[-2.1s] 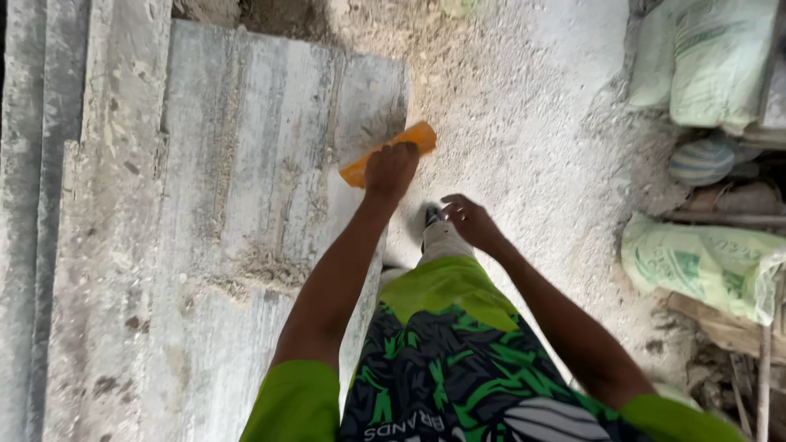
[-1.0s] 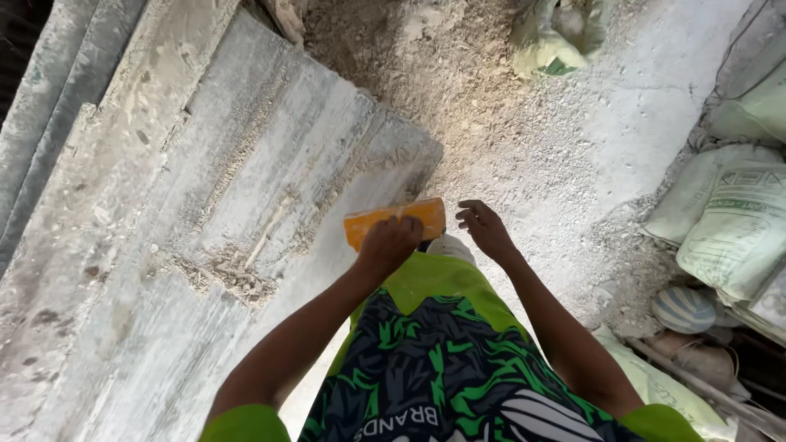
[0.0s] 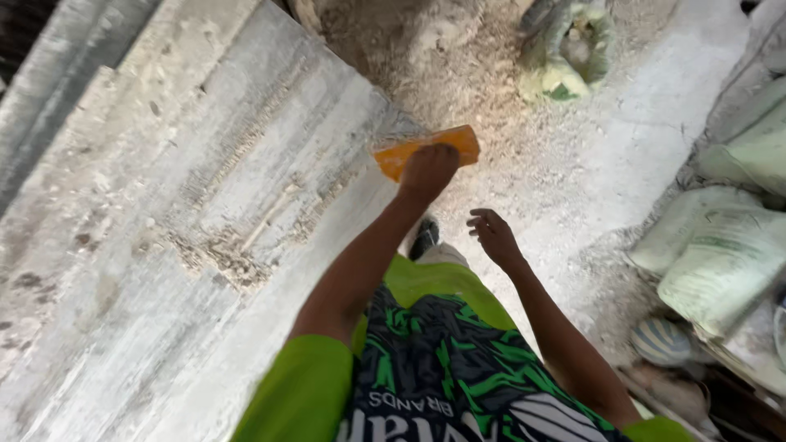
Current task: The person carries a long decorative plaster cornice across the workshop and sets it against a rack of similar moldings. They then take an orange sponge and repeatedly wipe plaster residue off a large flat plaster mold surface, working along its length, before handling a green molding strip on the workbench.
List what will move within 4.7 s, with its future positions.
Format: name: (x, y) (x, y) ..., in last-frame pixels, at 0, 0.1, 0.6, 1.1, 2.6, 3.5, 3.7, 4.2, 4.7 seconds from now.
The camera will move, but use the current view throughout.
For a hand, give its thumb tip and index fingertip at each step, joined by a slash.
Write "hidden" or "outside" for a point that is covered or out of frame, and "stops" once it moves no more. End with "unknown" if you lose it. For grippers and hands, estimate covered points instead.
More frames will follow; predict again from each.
orange plastic scraper: (426, 151) (431, 148) (426, 137) (224, 280) (289, 198) (160, 261) (102, 314) (161, 219) (261, 113)
left hand: (451, 162)/(451, 154) (450, 160)/(449, 153) (443, 146)/(446, 129) (217, 285)/(205, 284) (274, 190)/(261, 187) (150, 247)/(126, 235) (92, 288)/(88, 283) (148, 195)/(128, 181) (243, 100)/(219, 86)
right hand: (470, 207)/(463, 200) (466, 202)/(459, 194) (459, 200)/(453, 192) (371, 189)/(368, 163) (346, 161)/(359, 130) stops

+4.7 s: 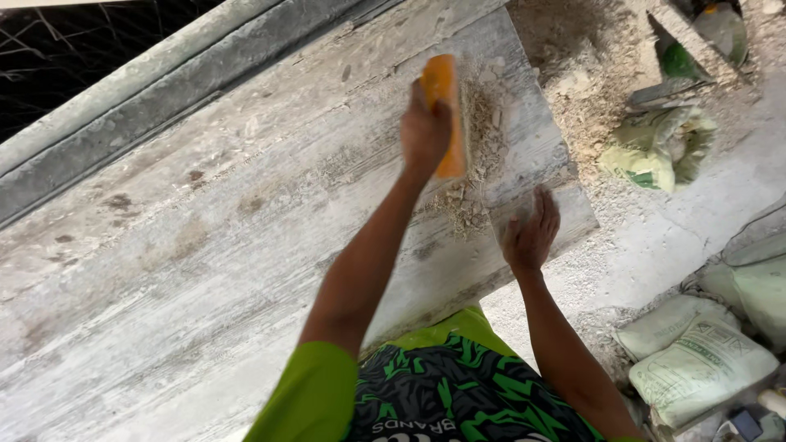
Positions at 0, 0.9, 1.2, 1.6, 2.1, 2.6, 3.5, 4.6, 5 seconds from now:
orange plastic scraper: (443, 117) (404, 134) (419, 123) (486, 79) (549, 76) (379, 265) (469, 185) (543, 150) (550, 171)
left hand: (436, 98)/(411, 69) (414, 102)/(399, 71) (424, 91)/(407, 67) (487, 41)/(471, 11) (554, 34)/(528, 8) (372, 235)/(351, 221) (463, 162)/(444, 144) (542, 128)/(505, 113) (548, 142)/(521, 125)
right hand: (510, 203)/(539, 174) (549, 190)/(580, 159) (572, 155)/(582, 132) (570, 158)/(573, 134) (575, 155)/(572, 134) (568, 152)/(556, 144) (577, 161)/(558, 154) (614, 166)/(601, 147) (633, 166)/(619, 144)

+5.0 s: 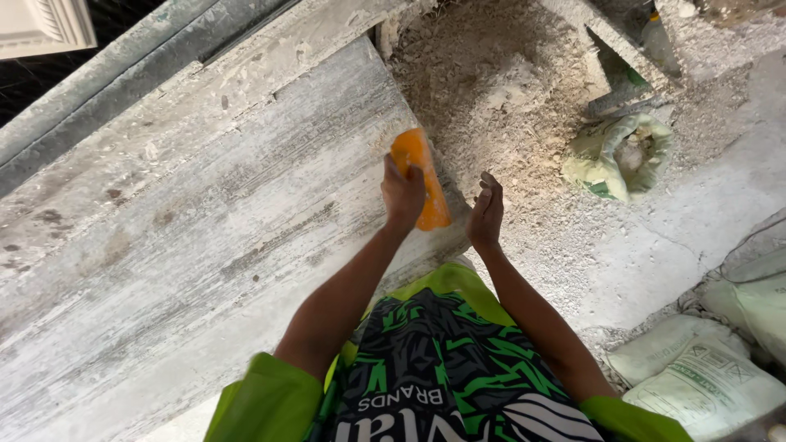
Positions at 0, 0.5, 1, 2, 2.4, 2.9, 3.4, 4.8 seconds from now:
orange plastic scraper: (421, 178) (346, 179) (409, 156) (395, 125) (262, 229) (286, 149) (318, 140) (385, 247)
left hand: (411, 151)/(390, 137) (332, 146)/(320, 133) (425, 138)/(428, 105) (389, 141)/(392, 116) (243, 206)/(221, 191) (295, 111)/(266, 88) (341, 113)/(307, 94) (403, 240)/(381, 223)
right hand: (486, 169)/(482, 150) (449, 150)/(448, 177) (479, 153)/(469, 141) (464, 150)/(454, 151) (421, 143)/(430, 142) (445, 105)/(460, 85) (445, 170)/(450, 151) (465, 152)/(450, 161)

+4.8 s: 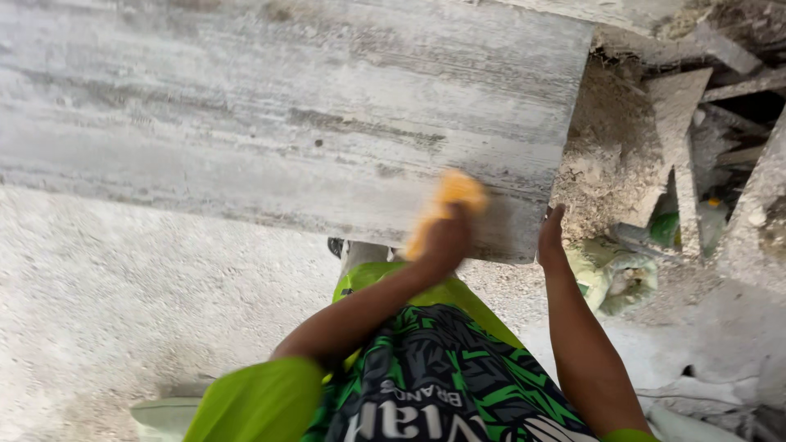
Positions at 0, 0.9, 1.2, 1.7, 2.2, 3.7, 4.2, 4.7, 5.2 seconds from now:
orange plastic scraper: (443, 214) (228, 282) (158, 310) outside outside outside outside outside outside
left hand: (461, 220)/(461, 192) (210, 282)/(216, 266) (135, 314)/(141, 302) outside outside outside outside outside outside
right hand: (566, 193)/(536, 188) (230, 242)/(228, 238) (116, 282)/(133, 290) outside/(23, 284) outside outside outside outside outside

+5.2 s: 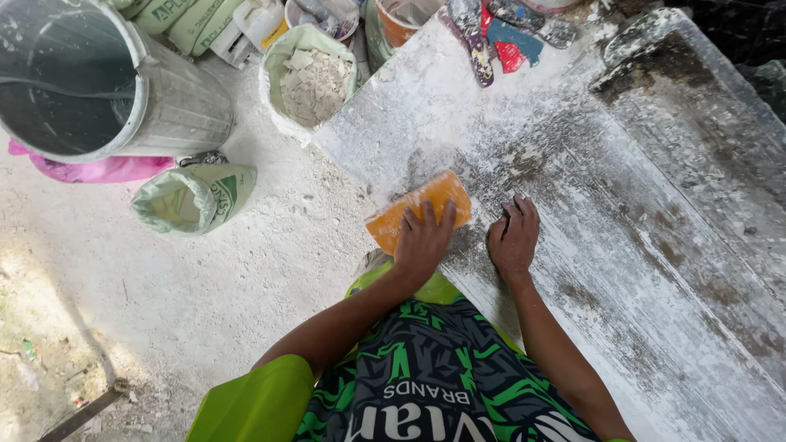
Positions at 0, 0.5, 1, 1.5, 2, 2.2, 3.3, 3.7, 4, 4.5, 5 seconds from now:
orange plastic scraper: (419, 211) (402, 196) (495, 174) (366, 67) (457, 160) (398, 93) (470, 53) (473, 52) stops
long brown cornice mold with plaster-coated back: (712, 147) (712, 147) (712, 147) (712, 147) (712, 147) (712, 147) (712, 147) (712, 147) (712, 147) (712, 147) outside
left hand: (437, 225)/(443, 190) (420, 197)/(434, 168) (467, 184)/(484, 153) (374, 46)/(373, 35) (465, 141)/(464, 130) (409, 70)/(402, 61) outside/(450, 26) (463, 23)/(469, 38) (466, 40)/(463, 63) (564, 257)/(584, 240) outside
right hand: (502, 216)/(506, 201) (503, 214)/(506, 200) (504, 217)/(508, 200) (508, 223)/(510, 207) (511, 225)/(512, 210) (511, 226)/(512, 210) (509, 217)/(513, 198) (540, 251)/(547, 233) (578, 298)/(598, 287) (580, 306)/(607, 300) (595, 327)/(625, 314)

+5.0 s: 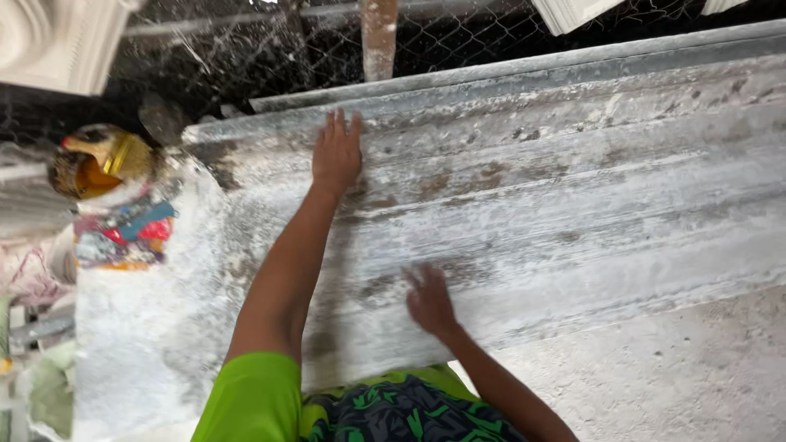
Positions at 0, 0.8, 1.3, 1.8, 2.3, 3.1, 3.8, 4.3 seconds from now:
long brown cornice mold with plaster-coated back: (504, 120) (492, 150) (503, 195) (522, 251) (468, 323) (537, 309) (546, 309) (534, 310)
left hand: (355, 140)/(357, 101) (360, 169)/(354, 166) (381, 252)/(381, 237) (362, 324)/(360, 284) (311, 386)/(311, 347) (376, 374)/(379, 337) (397, 372)/(395, 332) (398, 376)/(400, 337)
right hand: (410, 288)/(409, 261) (579, 137)/(590, 143) (585, 190)/(589, 198) (565, 247)/(558, 245) (533, 315)/(525, 316) (586, 305)/(573, 304) (591, 310)/(624, 314) (600, 309)/(632, 314)

